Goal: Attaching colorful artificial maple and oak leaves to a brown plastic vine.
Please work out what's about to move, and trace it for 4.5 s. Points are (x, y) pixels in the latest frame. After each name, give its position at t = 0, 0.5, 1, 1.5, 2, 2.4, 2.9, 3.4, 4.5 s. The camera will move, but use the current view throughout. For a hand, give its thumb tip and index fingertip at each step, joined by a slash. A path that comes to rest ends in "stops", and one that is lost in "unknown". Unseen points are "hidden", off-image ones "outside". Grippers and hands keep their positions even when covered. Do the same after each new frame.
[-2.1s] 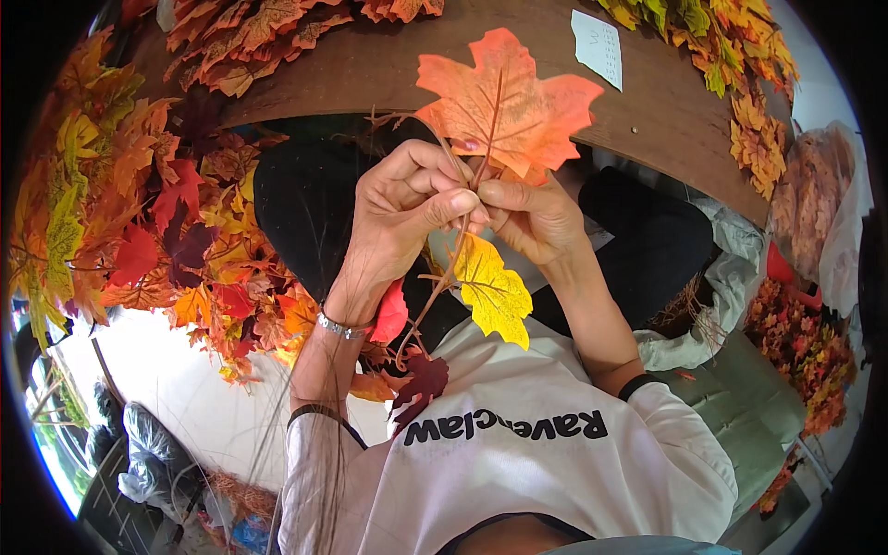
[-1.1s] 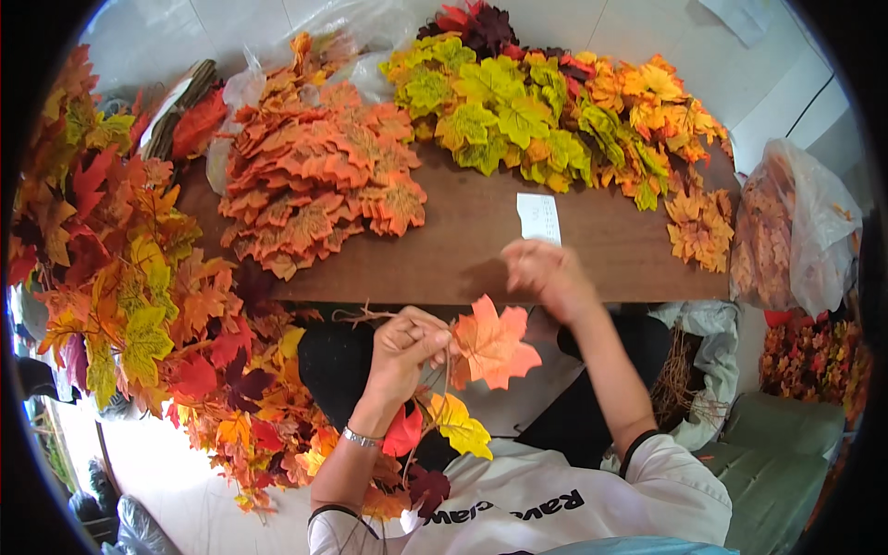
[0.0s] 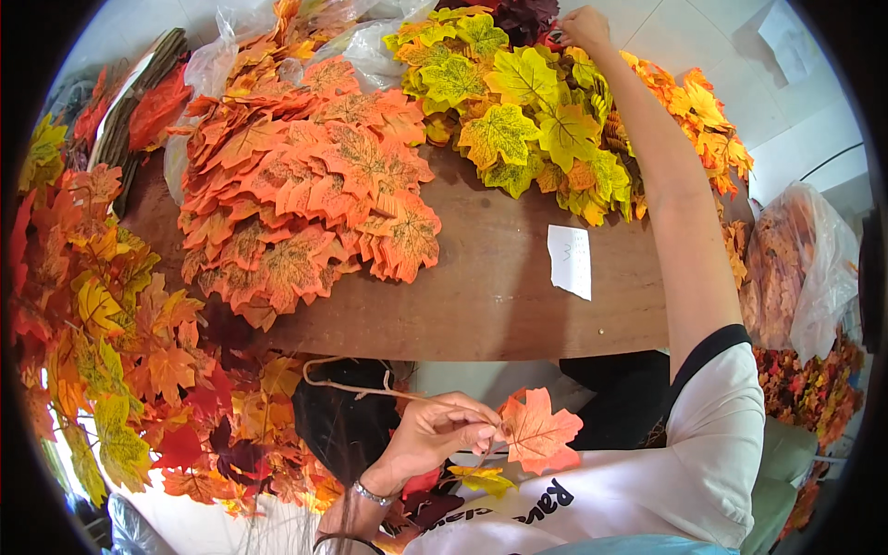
brown plastic vine with leaves: (472, 427) (481, 416) (496, 437) (494, 442) (496, 443) (495, 439) (495, 443) (487, 438) (407, 505)
large coral maple leaf sprig: (537, 432) (534, 391) (516, 436) (509, 450) (510, 449) (512, 448) (512, 450) (506, 444) (419, 503)
red and burgundy leaf sprig: (552, 36) (547, 125) (510, 335) (507, 342) (499, 351) (507, 352) (501, 360) (521, 365) (425, 453)
left hand: (488, 429)/(495, 422) (482, 390)/(476, 383) (497, 403)/(493, 389) (496, 411)/(492, 397) (496, 412)/(492, 400) (501, 410)/(495, 399) (499, 412)/(494, 395) (495, 405)/(494, 393) (408, 474)/(404, 465)
right hand: (563, 22)/(569, 32) (644, 71)/(637, 68) (527, 372)/(509, 368) (523, 380)/(504, 378) (521, 392)/(500, 387) (522, 385)/(504, 380) (516, 400)/(506, 396) (512, 402)/(505, 388) (454, 322)/(444, 317)

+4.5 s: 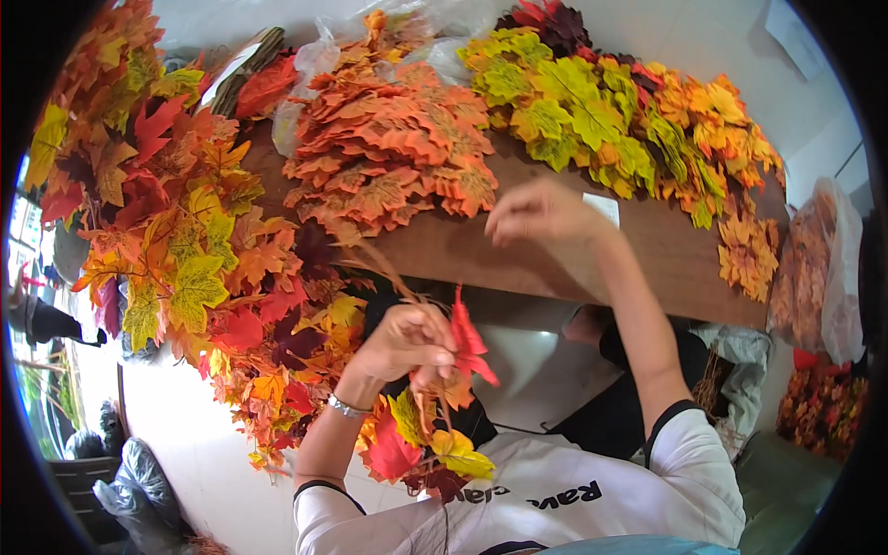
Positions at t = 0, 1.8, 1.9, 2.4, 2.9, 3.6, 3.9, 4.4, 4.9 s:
brown plastic vine with leaves: (441, 388) (478, 335) (479, 334) (484, 334) (478, 354) (492, 371) (498, 373) (508, 343) (515, 347)
large coral maple leaf sprig: (452, 388) hidden hidden hidden (496, 367) (498, 363) (491, 372) (480, 356) (503, 348)
red and burgundy leaf sprig: (468, 343) (503, 312) (504, 312) (505, 310) (509, 319) (509, 318) (529, 320) (539, 289) (534, 266)
small yellow-orange leaf sprig: hidden hidden hidden (416, 43) (440, 27) (517, 159) (517, 159) (549, 144) (548, 271)
small yellow-orange leaf sprig: hidden hidden hidden hidden (479, 14) (543, 223) stops
left hand: (449, 355)/(447, 346) (487, 336)/(500, 322) (485, 337)/(496, 324) (485, 332)/(498, 318) (485, 333)/(490, 339) (487, 335)/(489, 333) (509, 332)/(503, 321) (518, 303)/(515, 295) (520, 305)/(515, 295)
right hand: (504, 232)/(497, 233) (374, 72)/(392, 71) (375, 71)/(394, 71) (429, 19)/(438, 29) outside/(512, 5) (604, 212)/(606, 210) (550, 175)/(555, 169) (577, 131)/(573, 133) (547, 293)/(546, 285)

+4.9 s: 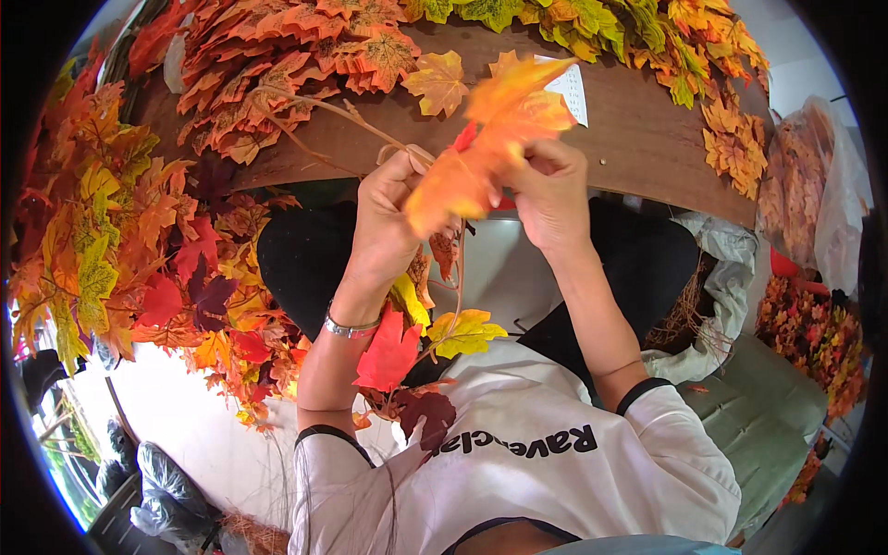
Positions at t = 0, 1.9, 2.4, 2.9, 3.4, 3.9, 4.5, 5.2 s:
brown plastic vine with leaves: (458, 250) (449, 251) (442, 247) (468, 247) (443, 265) (444, 304) (440, 260) (455, 333)
large coral maple leaf sprig: (441, 254) (431, 261) (424, 263) (431, 278) (420, 313) (410, 322) (407, 303) hidden
red and burgundy leaf sprig: (468, 139) (457, 231) (447, 244) (447, 275) (446, 310) (440, 295) (453, 262) hidden
small yellow-orange leaf sprig: (486, 142) (467, 147) (487, 149) (491, 171) (488, 233) (493, 307) (484, 269) (477, 348)
small yellow-orange leaf sprig: (461, 80) (461, 80) (461, 80) (461, 80) (461, 80) (454, 89) (403, 6) (443, 28)
left hand: (456, 194)/(447, 181) (454, 188)/(439, 172) (458, 182)/(451, 174) (421, 164)/(431, 130) (413, 173)/(416, 157) (474, 249)/(472, 235) (428, 182)/(433, 171) (450, 302)/(455, 288)
right hand: (489, 173)/(486, 161) (478, 187)/(463, 185) (481, 179)/(467, 182) (488, 216)/(472, 217) (474, 253)/(459, 250) (470, 87)/(461, 77) (392, 1)/outside (431, 261)/(418, 252)

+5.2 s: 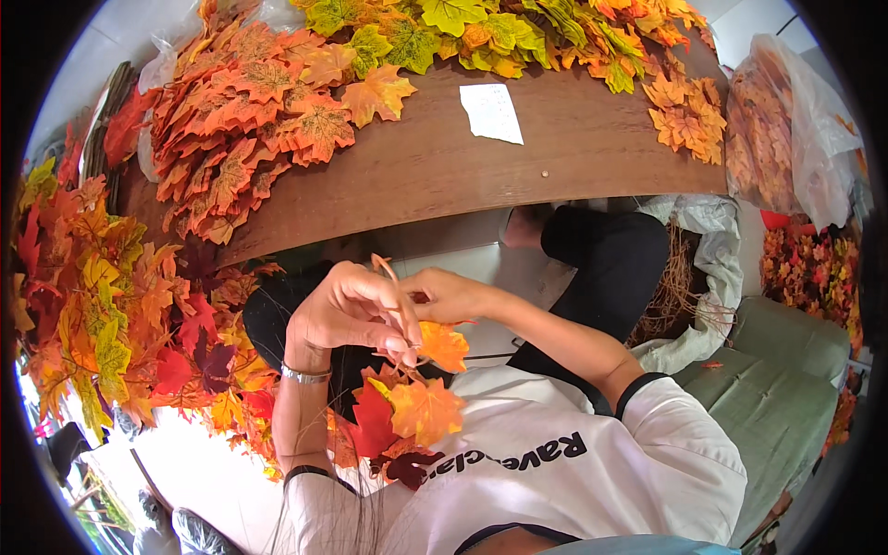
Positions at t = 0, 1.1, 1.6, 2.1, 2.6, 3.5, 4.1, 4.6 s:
brown plastic vine with leaves: (409, 368) (435, 322) (430, 328) (425, 327) (428, 325) (393, 313) (371, 325) (369, 336)
large coral maple leaf sprig: hidden hidden hidden hidden hidden (370, 320) (342, 335) hidden
red and burgundy leaf sprig: hidden (441, 308) (437, 312) (435, 313) (434, 308) (397, 297) (381, 305) (379, 312)
small yellow-orange leaf sprig: (433, 377) (469, 322) (463, 326) (459, 327) (459, 325) (424, 311) (408, 322) (406, 331)
left hand: (400, 342)/(403, 329) (441, 289)/(430, 284) (449, 291)/(439, 289) (456, 293)/(457, 285) (454, 288)/(456, 278) (395, 252)/(395, 249) (372, 250)/(371, 250) (385, 259)/(386, 253)
right hand: (396, 304)/(385, 299) (462, 232)/(465, 217) (463, 231)/(473, 224) (465, 242)/(473, 234) (462, 256)/(471, 253) (459, 304)/(472, 295) (315, 119)/(317, 99) (307, 99)/(323, 95)

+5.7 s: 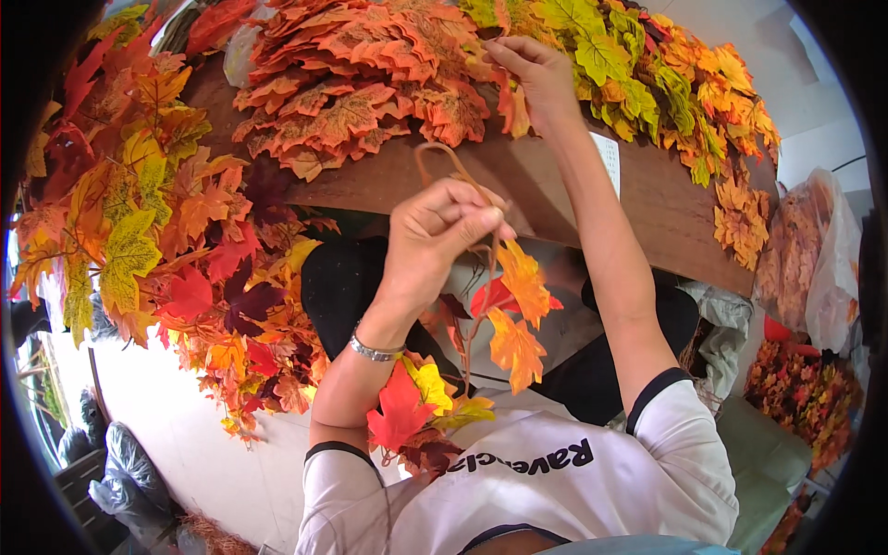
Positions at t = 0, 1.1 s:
brown plastic vine with leaves: (475, 319) (506, 315)
large coral maple leaf sprig: (447, 322) (479, 327)
red and burgundy leaf sprig: (495, 298) (520, 304)
small yellow-orange leaf sprig: (519, 316) (538, 329)
large coral maple leaf sprig: (508, 86) (549, 193)
left hand: (491, 213)/(487, 212) (526, 225)/(516, 205)
right hand: (493, 50)/(488, 50) (547, 216)/(535, 220)

